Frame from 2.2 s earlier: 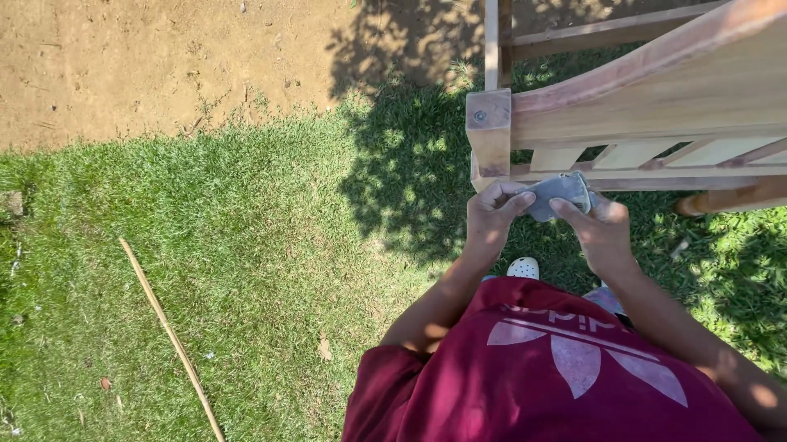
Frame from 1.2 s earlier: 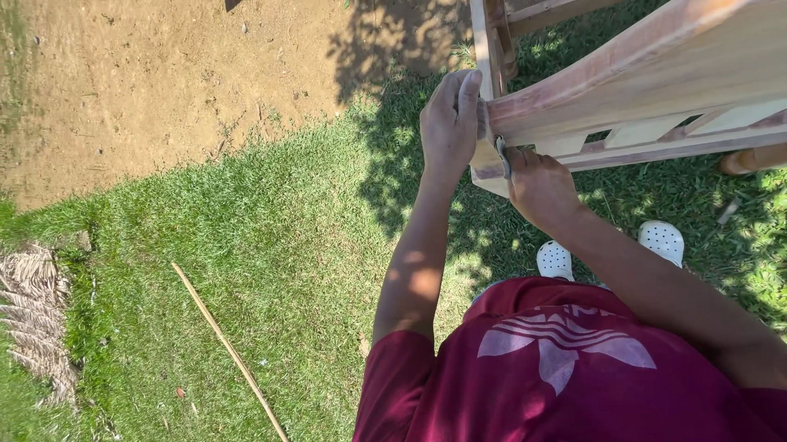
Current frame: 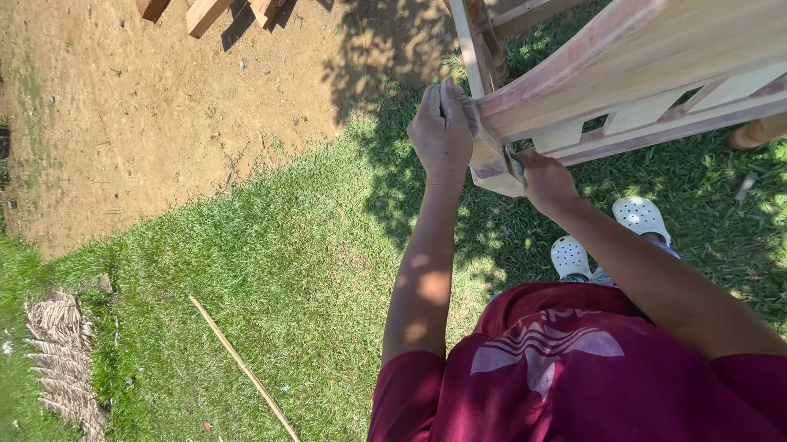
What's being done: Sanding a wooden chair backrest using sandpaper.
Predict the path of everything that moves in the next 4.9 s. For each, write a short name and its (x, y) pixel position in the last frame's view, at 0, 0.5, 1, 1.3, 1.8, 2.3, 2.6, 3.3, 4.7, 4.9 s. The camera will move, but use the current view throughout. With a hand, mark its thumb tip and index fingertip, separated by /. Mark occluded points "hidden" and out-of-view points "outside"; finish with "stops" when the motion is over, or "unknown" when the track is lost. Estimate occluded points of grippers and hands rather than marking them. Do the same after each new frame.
folded gray sandpaper: (514, 163) (507, 173) (497, 169) (501, 171) (497, 168) (497, 172) (503, 179) (502, 178) (495, 162) (501, 171)
left hand: (447, 83)/(458, 96) (445, 91)/(454, 103) (440, 94)/(449, 105) (442, 97)/(450, 107) (442, 96)/(448, 117) (442, 98)/(449, 118) (443, 98)/(448, 118) (443, 100)/(449, 119) stops
right hand: (525, 174)/(519, 163) (516, 180)/(505, 162) (506, 178)/(492, 151) (507, 179)/(502, 164) (505, 179)/(497, 156) (503, 178)/(494, 157) (506, 184)/(502, 167) (511, 185)/(499, 164) (507, 174)/(497, 154) (510, 179)/(498, 157)

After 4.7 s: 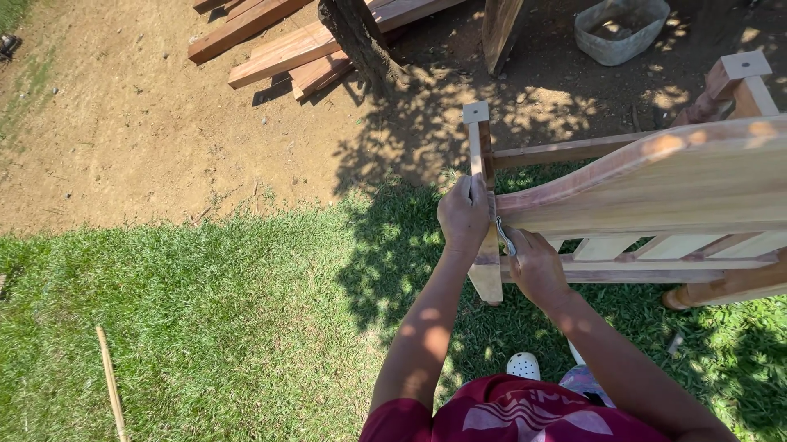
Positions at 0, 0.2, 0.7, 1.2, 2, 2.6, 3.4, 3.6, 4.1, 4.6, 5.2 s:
folded gray sandpaper: (505, 239) (507, 249) (592, 241) (553, 253) (545, 264) outside outside (755, 118) outside outside outside
left hand: (478, 177)/(476, 194) (479, 174)/(483, 195) (474, 173)/(479, 189) (463, 251)/(452, 231) (431, 298)/(421, 275) (487, 194)/(477, 173) (495, 195)/(494, 181) (493, 196)/(493, 184) (494, 200)/(492, 189) (492, 201)/(489, 188) (464, 194)/(455, 193)
right hand: (513, 253)/(508, 233) (514, 258)/(507, 236) (584, 255)/(578, 244) (554, 268)/(549, 261) (548, 278)/(549, 261) outside outside (783, 131)/(783, 84) outside outside outside

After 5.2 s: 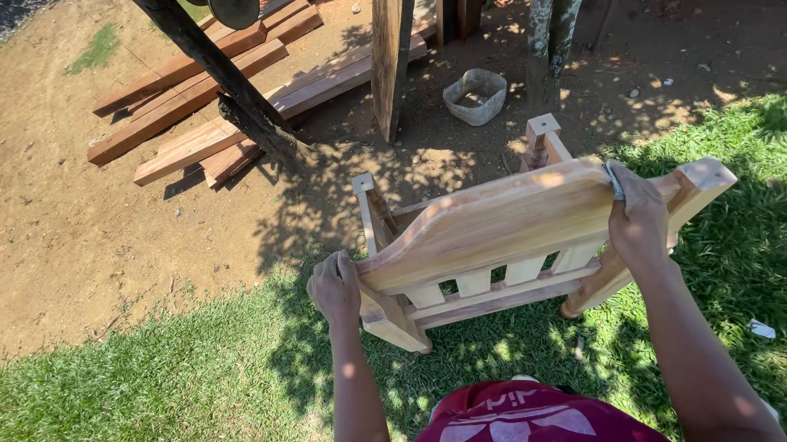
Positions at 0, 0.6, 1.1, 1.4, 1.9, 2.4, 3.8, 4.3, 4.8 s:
folded gray sandpaper: (614, 182) (622, 196) (618, 198) (650, 198) (635, 202) (587, 197) (542, 181) (475, 204) (448, 220)
left hand: (342, 254)/(338, 253) (326, 259)/(333, 265) (324, 261)/(330, 263) (324, 259)/(333, 265) (324, 259)/(330, 266) (324, 263)/(329, 267) (340, 256)/(338, 260) stops
right hand: (623, 195)/(615, 161) (633, 207)/(625, 176) (628, 209)/(626, 175) (657, 211)/(650, 177) (644, 212)/(635, 181) (603, 204)/(588, 175) (551, 210)/(548, 161) (507, 207)/(485, 186) (478, 222)/(454, 196)

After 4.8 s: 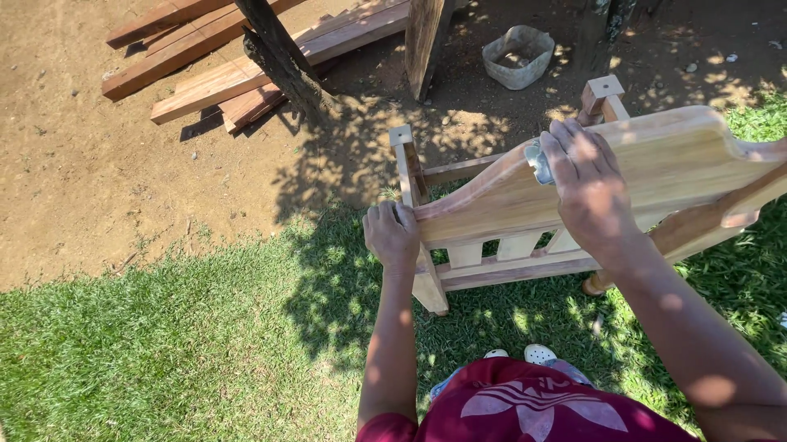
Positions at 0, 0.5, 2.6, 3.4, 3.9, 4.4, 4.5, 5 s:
folded gray sandpaper: (540, 162) (610, 138) (733, 135) (583, 157) (586, 153) (465, 218) (460, 220) (438, 236)
left hand: (399, 205)/(394, 209) (397, 205)/(393, 209) (400, 207)/(396, 210) (401, 209)/(398, 213) (402, 206)/(400, 209) (441, 235)/(411, 212) (464, 248)/(417, 213) (464, 261)/(409, 229)
right hand: (575, 166)/(555, 134) (642, 165)/(630, 116) (731, 147)/(716, 125) (618, 163)/(592, 130) (612, 166)/(597, 129) (468, 215)/(453, 205) (465, 214)/(449, 207) (451, 238)/(443, 238)

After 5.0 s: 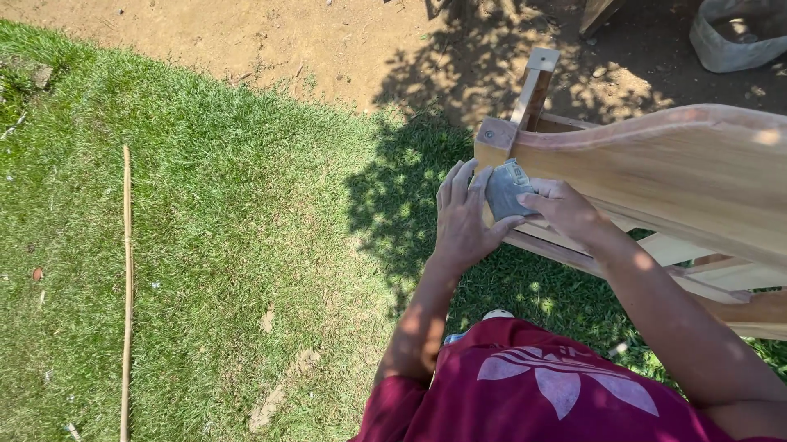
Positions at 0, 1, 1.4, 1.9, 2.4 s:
folded gray sandpaper: (508, 190) (457, 211) (474, 199) (508, 224) (564, 228)
left hand: (523, 224)/(486, 167) (440, 236)/(428, 233) (467, 236)/(442, 210) (496, 234)/(498, 225) (560, 239)/(561, 224)
right hand: (521, 198)/(511, 196) (470, 213)/(474, 205) (486, 205)/(481, 203) (534, 227)/(532, 201) (589, 230)/(586, 219)

